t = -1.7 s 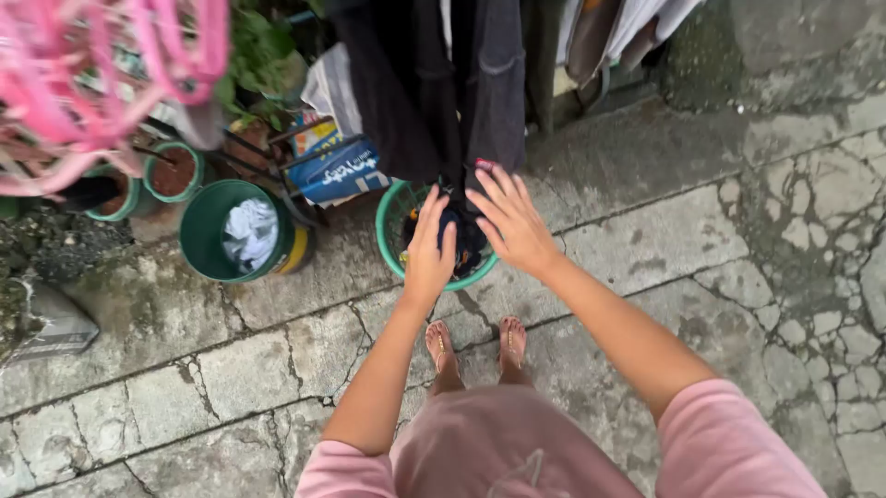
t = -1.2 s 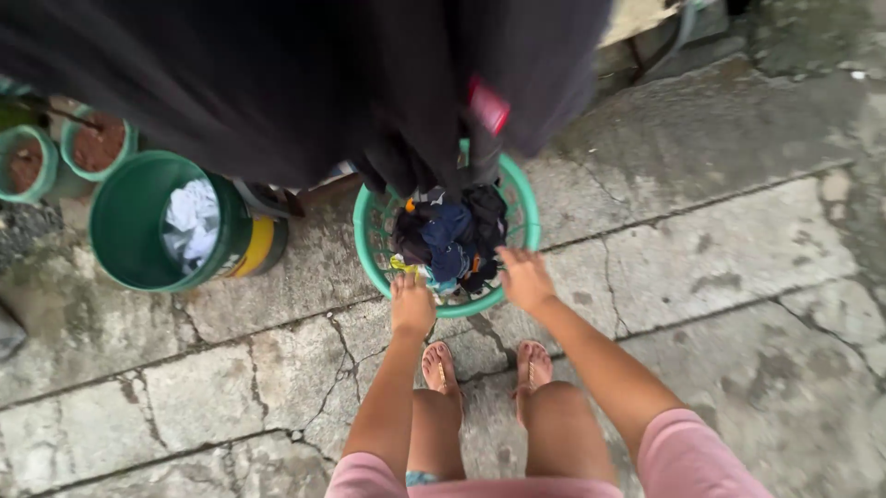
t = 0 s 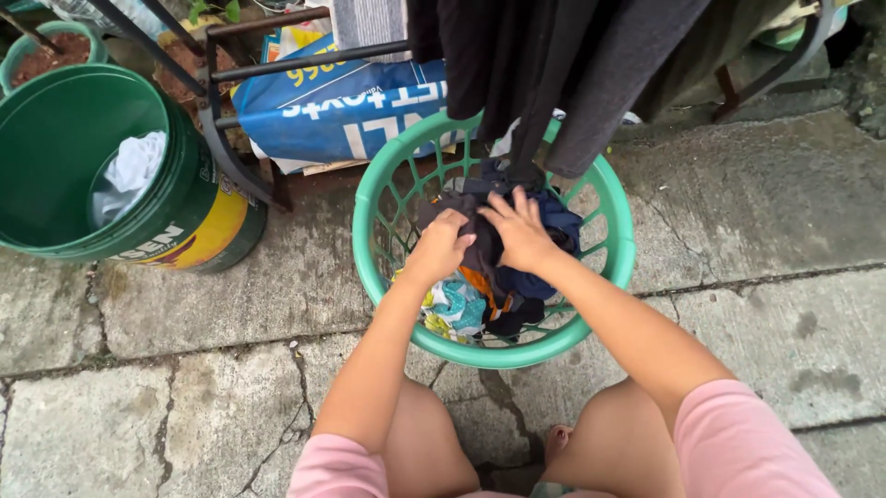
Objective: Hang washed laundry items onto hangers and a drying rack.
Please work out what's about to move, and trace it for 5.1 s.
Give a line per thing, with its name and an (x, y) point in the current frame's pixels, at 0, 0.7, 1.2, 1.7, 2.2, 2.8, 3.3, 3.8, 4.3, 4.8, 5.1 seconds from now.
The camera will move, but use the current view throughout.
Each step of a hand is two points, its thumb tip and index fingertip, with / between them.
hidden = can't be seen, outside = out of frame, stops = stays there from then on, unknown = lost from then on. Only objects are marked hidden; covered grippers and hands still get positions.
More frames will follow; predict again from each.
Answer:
black shirt: (515, 214) (543, 184) (504, 217) (398, 91) outside hidden hidden hidden hidden hidden hidden
dark brown garment: (468, 235) (469, 191) (423, 204) stops
left hand: (468, 240)/(464, 222) (450, 176)/(434, 153) (482, 191)/(493, 144) unknown
right hand: (501, 260)/(482, 197) (546, 147)/(552, 139) (368, 267)/(347, 143) unknown

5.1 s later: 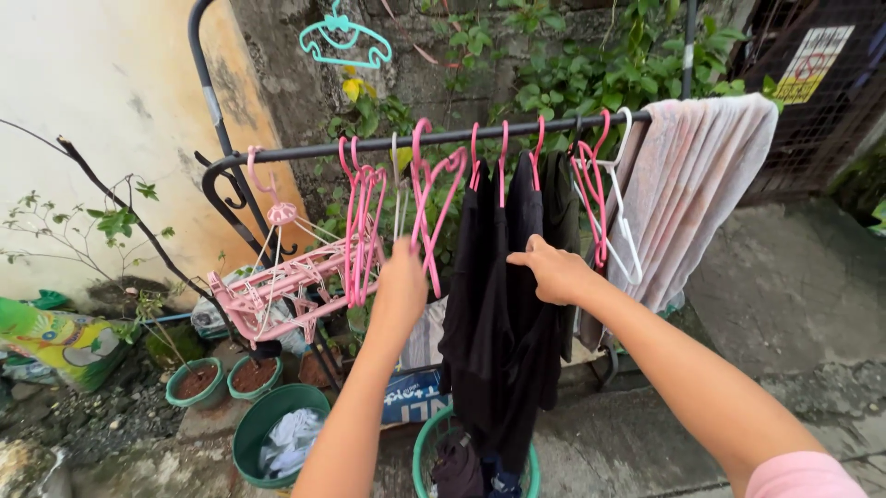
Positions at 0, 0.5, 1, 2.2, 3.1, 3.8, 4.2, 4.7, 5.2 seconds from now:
black shirt: (515, 353) (541, 352) (535, 347) (722, 461) (717, 472) (692, 464) (685, 476) (618, 438) (596, 439)
light pink plastic hanger: (432, 208) (445, 335) (494, 313) (635, 362) (759, 418) (724, 411) (723, 416) (669, 379) (646, 387)
left hand: (414, 255)/(413, 246) (352, 423)/(356, 399) (430, 346)/(437, 334) (644, 425)/(645, 416) (580, 381)/(602, 379) (587, 330)/(595, 331) (685, 399)/(685, 360) (630, 371)/(624, 365) (614, 391)/(607, 384)
right hand: (552, 284)/(511, 259) (567, 281)/(532, 230) (578, 289)/(542, 288) (697, 353)/(754, 367) (818, 430)/(874, 470) (777, 433)/(813, 459) (748, 431)/(786, 454) (754, 450)/(771, 435) (694, 436)/(699, 408)

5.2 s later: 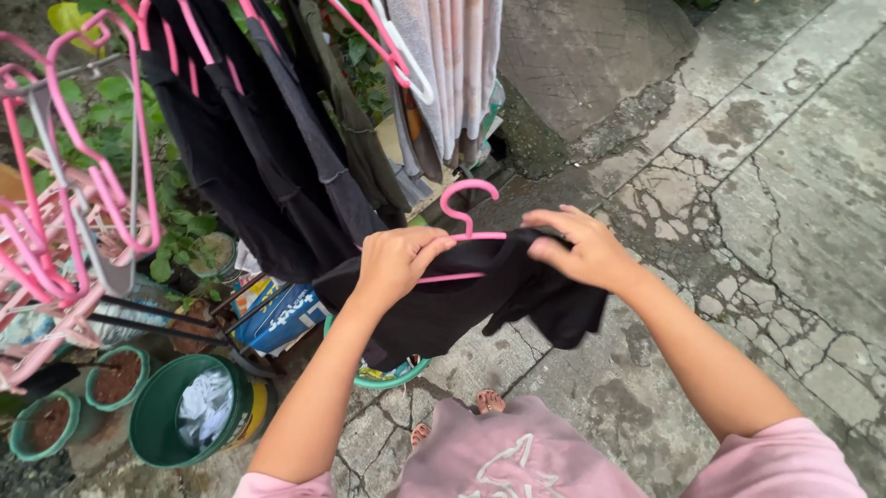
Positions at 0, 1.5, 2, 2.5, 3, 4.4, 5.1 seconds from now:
black shirt: (457, 297) (421, 309) (378, 350) (314, 401) (261, 406) (320, 316) (320, 316)
light pink plastic hanger: (464, 249) (374, 279) (321, 329) (178, 402) (138, 310) hidden hidden
left hand: (454, 247)/(448, 241) (321, 323)/(297, 332) (290, 374)/(249, 383) outside/(157, 494) (140, 373)/(141, 377) (298, 258)/(271, 223) (402, 373)/(394, 357)
right hand: (532, 247)/(530, 219) (440, 255)/(457, 233) (360, 288)/(379, 277) (197, 256)/(178, 214) (253, 160)/(244, 153) (301, 242)/(265, 205) (443, 335)/(427, 313)

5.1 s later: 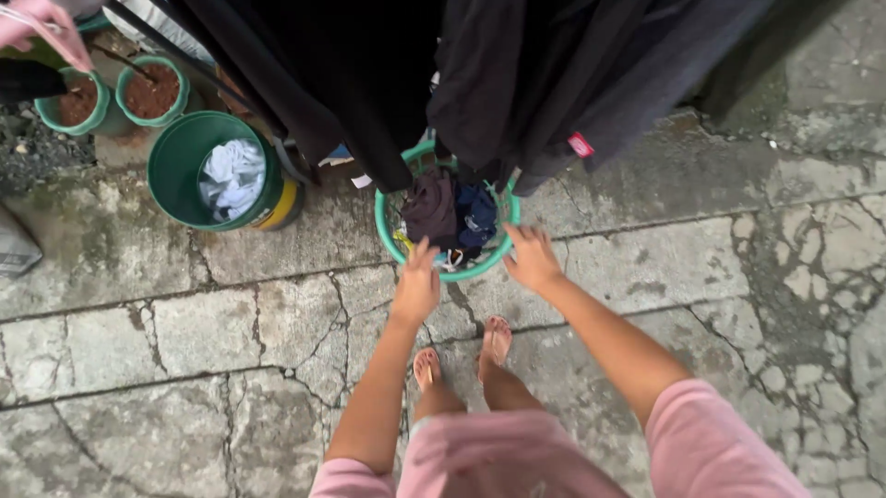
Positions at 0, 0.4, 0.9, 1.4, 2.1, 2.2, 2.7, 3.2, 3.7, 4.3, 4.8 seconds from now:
green laundry basket: (447, 213) (454, 213) (455, 221) (460, 256) (464, 277) (462, 281) (447, 286) stops
dark brown garment: (431, 209) (431, 209) (431, 209) (431, 209) (431, 209) (431, 209) (447, 251) (438, 266) (419, 289) stops
navy blue garment: (475, 214) (475, 214) (475, 214) (475, 214) (475, 214) (475, 214) (483, 275) (461, 300) stops
black shorts with purple waistband: hidden (470, 224) (470, 224) (470, 224) (470, 224) (470, 224) (470, 224) (472, 238) (477, 224) (409, 383) outside
left hand: (435, 273)/(437, 250) (445, 285)/(448, 267) (441, 286)/(440, 280) (448, 331)/(448, 327) (448, 346)/(448, 341) (450, 341)/(450, 334) (451, 276)/(449, 257) (413, 293)/(416, 290) (468, 307)/(466, 266) (459, 285)/(452, 278) (375, 247)/(397, 272)
right hand: (505, 259)/(504, 224) (480, 293)/(468, 268) (474, 288)/(469, 279) (483, 329)/(477, 320) (480, 344)/(478, 325) (464, 313)/(473, 298) (468, 302)/(475, 297) (477, 282)/(485, 278) (497, 282)/(496, 281) (498, 243)/(495, 210) (426, 296)/(418, 285)

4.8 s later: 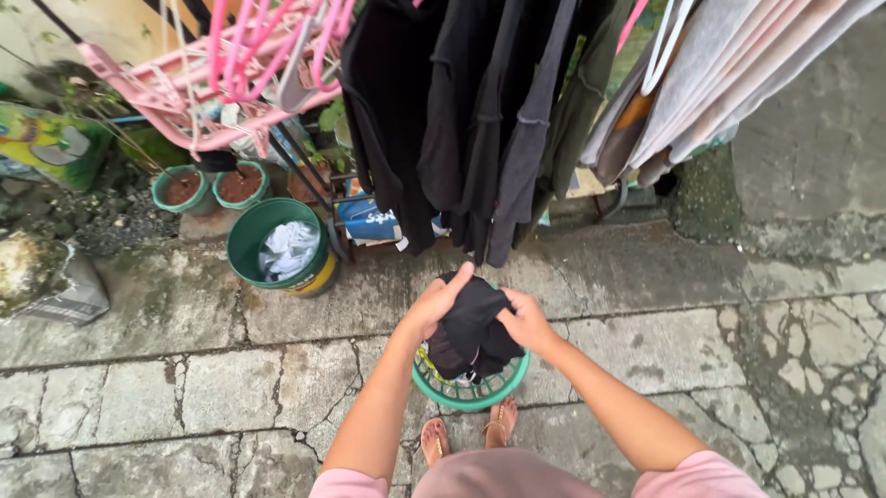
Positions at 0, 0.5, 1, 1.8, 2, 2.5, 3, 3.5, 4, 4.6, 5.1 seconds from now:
black shorts with purple waistband: (475, 318) (468, 308) (481, 313) (493, 329) (491, 309) (531, 320) (566, 300) (570, 311) (663, 432) (862, 411) outside
left hand: (465, 266)/(469, 292) (457, 303)/(450, 265) (487, 319)/(486, 290) (390, 294)/(387, 276) (431, 286)/(382, 262) (438, 298)/(447, 283) (476, 311)/(467, 252) (466, 228)/(458, 224) (574, 273)/(578, 267) (707, 243)/(710, 247) (744, 200)/(777, 159)
right hand: (490, 307)/(484, 301) (458, 265)/(461, 284) (521, 242)/(503, 244) (575, 325)/(611, 301) (556, 306)/(575, 262) (601, 289)/(616, 261) (636, 246)/(623, 214) (675, 300)/(665, 285) (755, 436)/(782, 396) outside outside

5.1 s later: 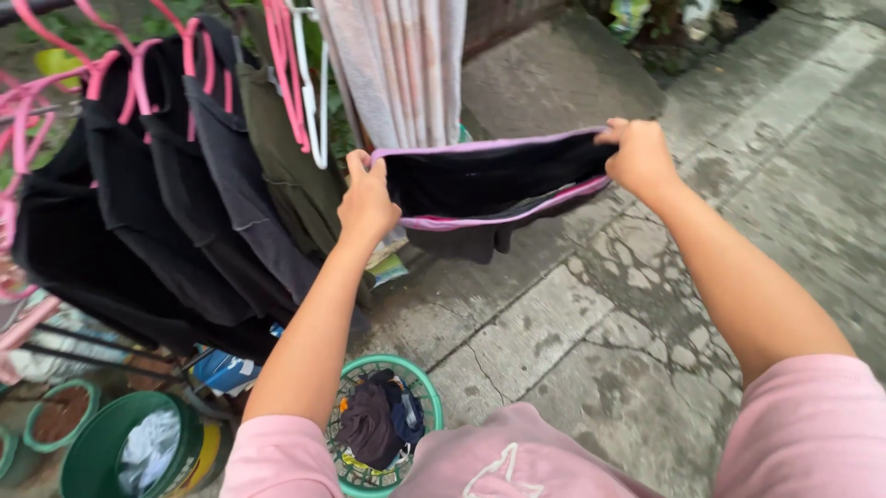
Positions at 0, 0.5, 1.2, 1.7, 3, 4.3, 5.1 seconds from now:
black shorts with purple waistband: (491, 191) (455, 210) (449, 192) (424, 197) (417, 194) (457, 250) (460, 262)
dark pink plastic hanger: (287, 72) (287, 72) (291, 31) (276, 31) (317, 218) (328, 227) (439, 219)
left hand: (388, 205)/(387, 168) (369, 198)/(365, 182) (309, 107)/(295, 95) (270, 123)/(266, 115) (230, 335)/(225, 331) (401, 267)/(406, 264) (290, 288)/(291, 264)
right hand: (620, 154)/(596, 132) (510, 131)/(485, 94) (458, 140)/(426, 119) (445, 139)/(411, 112) (421, 116)/(385, 82) (356, 195)/(408, 172) (472, 206)/(508, 200)

